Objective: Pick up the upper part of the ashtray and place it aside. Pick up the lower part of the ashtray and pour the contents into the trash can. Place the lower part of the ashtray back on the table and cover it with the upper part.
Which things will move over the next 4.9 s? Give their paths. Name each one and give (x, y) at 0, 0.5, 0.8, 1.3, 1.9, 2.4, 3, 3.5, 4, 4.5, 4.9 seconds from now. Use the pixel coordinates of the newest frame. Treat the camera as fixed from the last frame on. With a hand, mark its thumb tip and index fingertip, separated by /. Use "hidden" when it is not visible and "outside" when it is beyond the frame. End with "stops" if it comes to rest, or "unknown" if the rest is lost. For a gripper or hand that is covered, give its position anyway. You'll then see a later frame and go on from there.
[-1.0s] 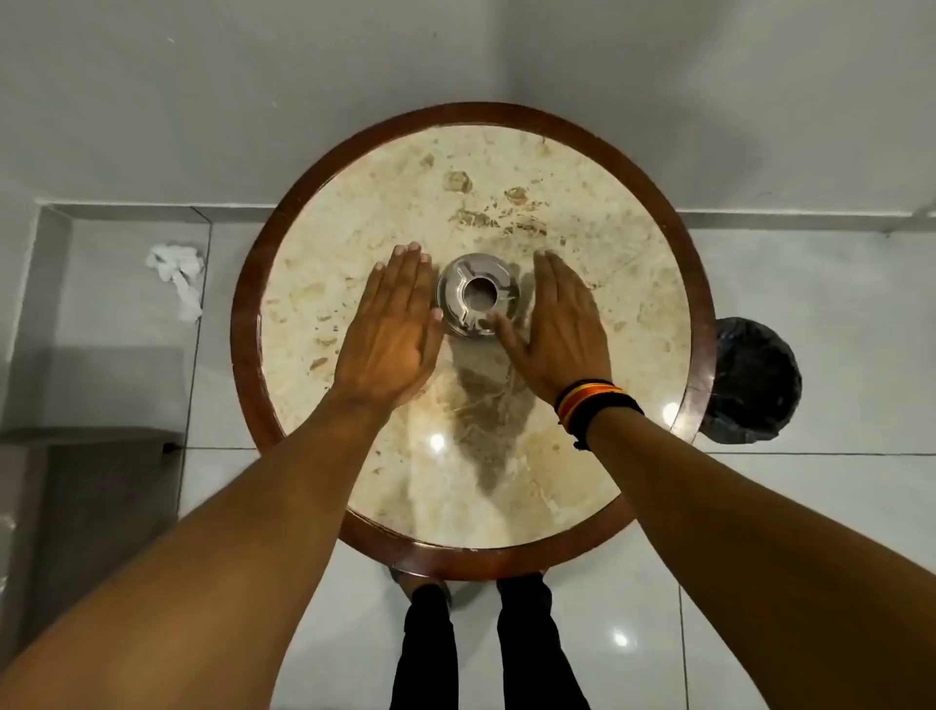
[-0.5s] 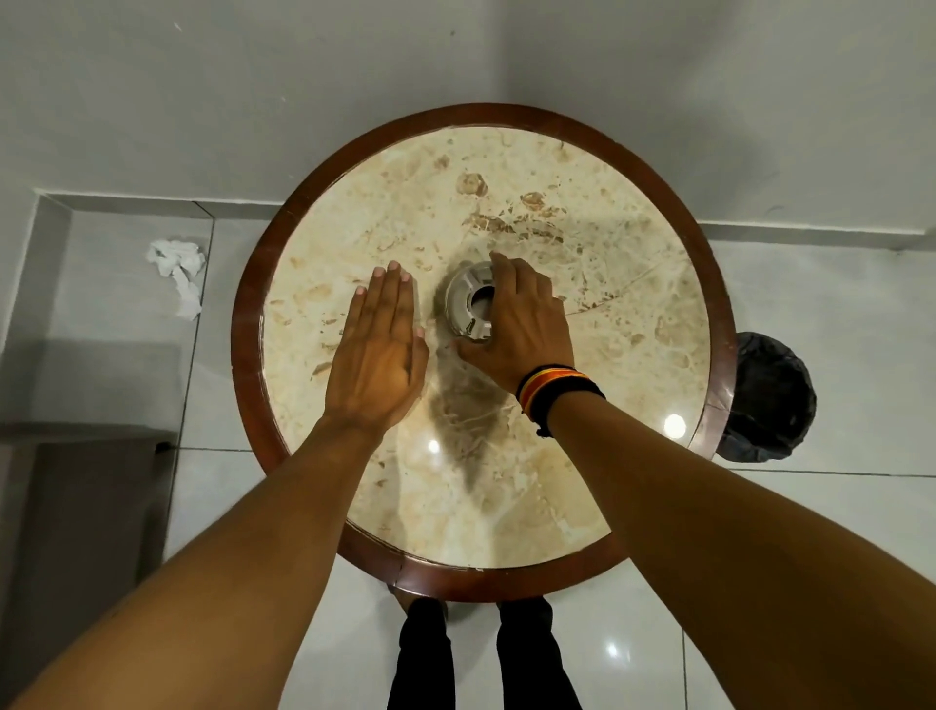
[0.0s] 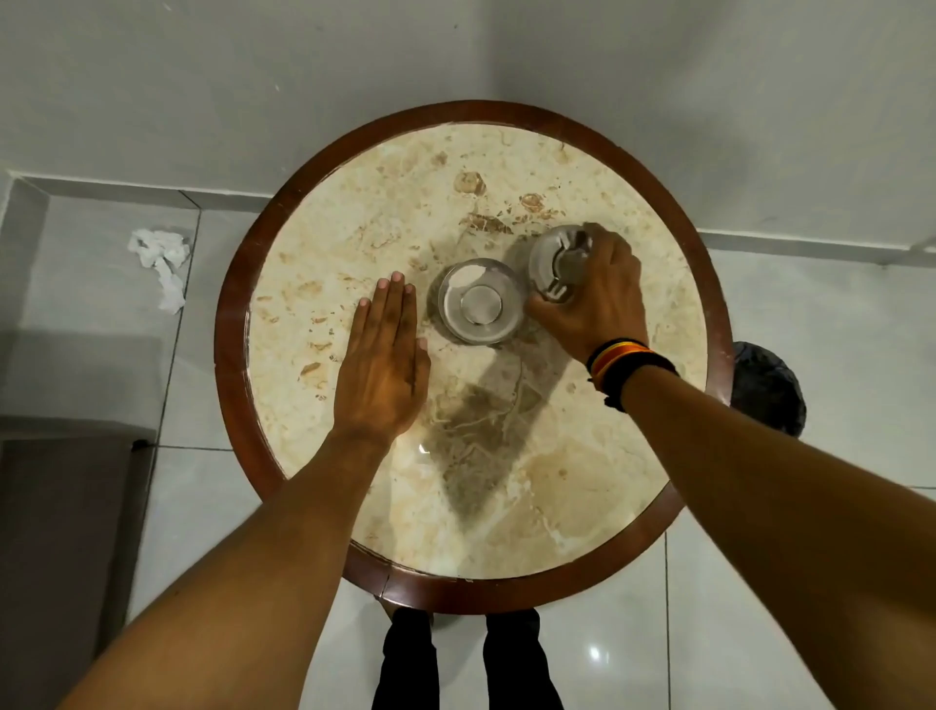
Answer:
steel ashtray lid with center hole: (565, 263) (578, 267) (578, 267) (578, 267) (578, 267) (578, 267) (578, 267) (578, 267) (578, 267) (585, 266) (582, 252)
steel ashtray bowl: (480, 302) (480, 302) (482, 300) (629, 288) (828, 384) (755, 426) (791, 421) (682, 316) (500, 336) stops
left hand: (421, 338)/(405, 285) (419, 337)/(404, 284) (420, 337)/(405, 284) (520, 366)/(517, 309) (681, 381)/(690, 329) (690, 375)/(682, 328) (680, 377)/(687, 327) (569, 354)/(560, 304) (399, 365)/(385, 312) stops
right hand: (526, 295)/(584, 235) (532, 304)/(544, 263) (505, 340)/(501, 327) (643, 344)/(642, 334) (834, 408)/(829, 413) (775, 438)/(767, 436) (791, 426)/(777, 437) (686, 372)/(688, 366) (539, 394)/(534, 400) (559, 288)/(597, 252) (540, 278)/(585, 225)

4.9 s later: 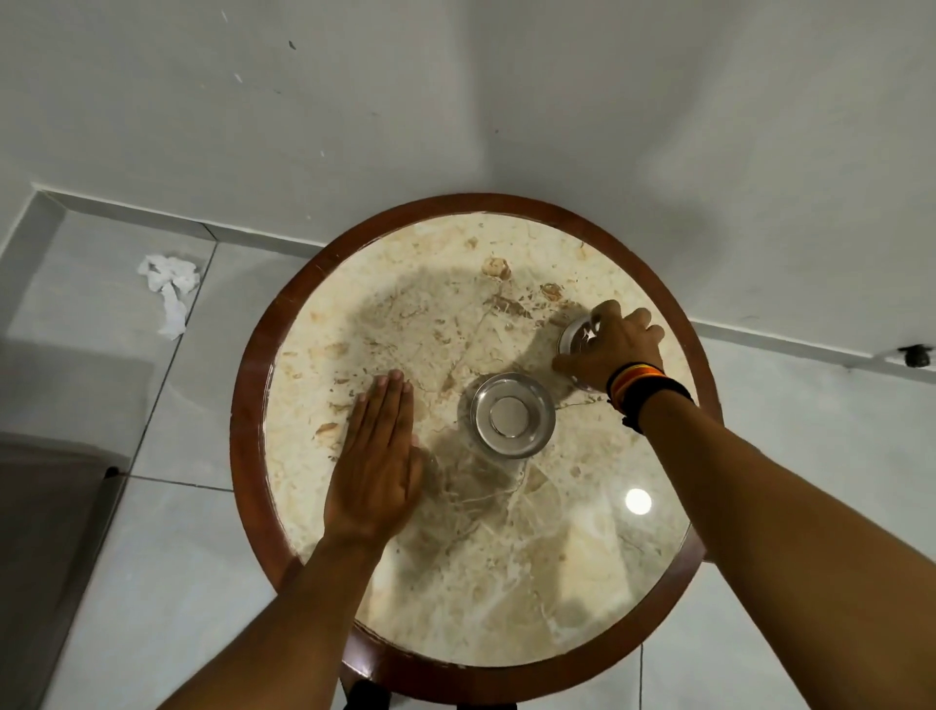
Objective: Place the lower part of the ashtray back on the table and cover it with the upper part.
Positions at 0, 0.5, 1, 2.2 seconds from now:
steel ashtray lid with center hole: (591, 340) (589, 369) (594, 379) (509, 399)
right hand: (554, 363)/(597, 319) (545, 370)/(609, 331) (551, 375)/(603, 347) (470, 434)/(496, 360)

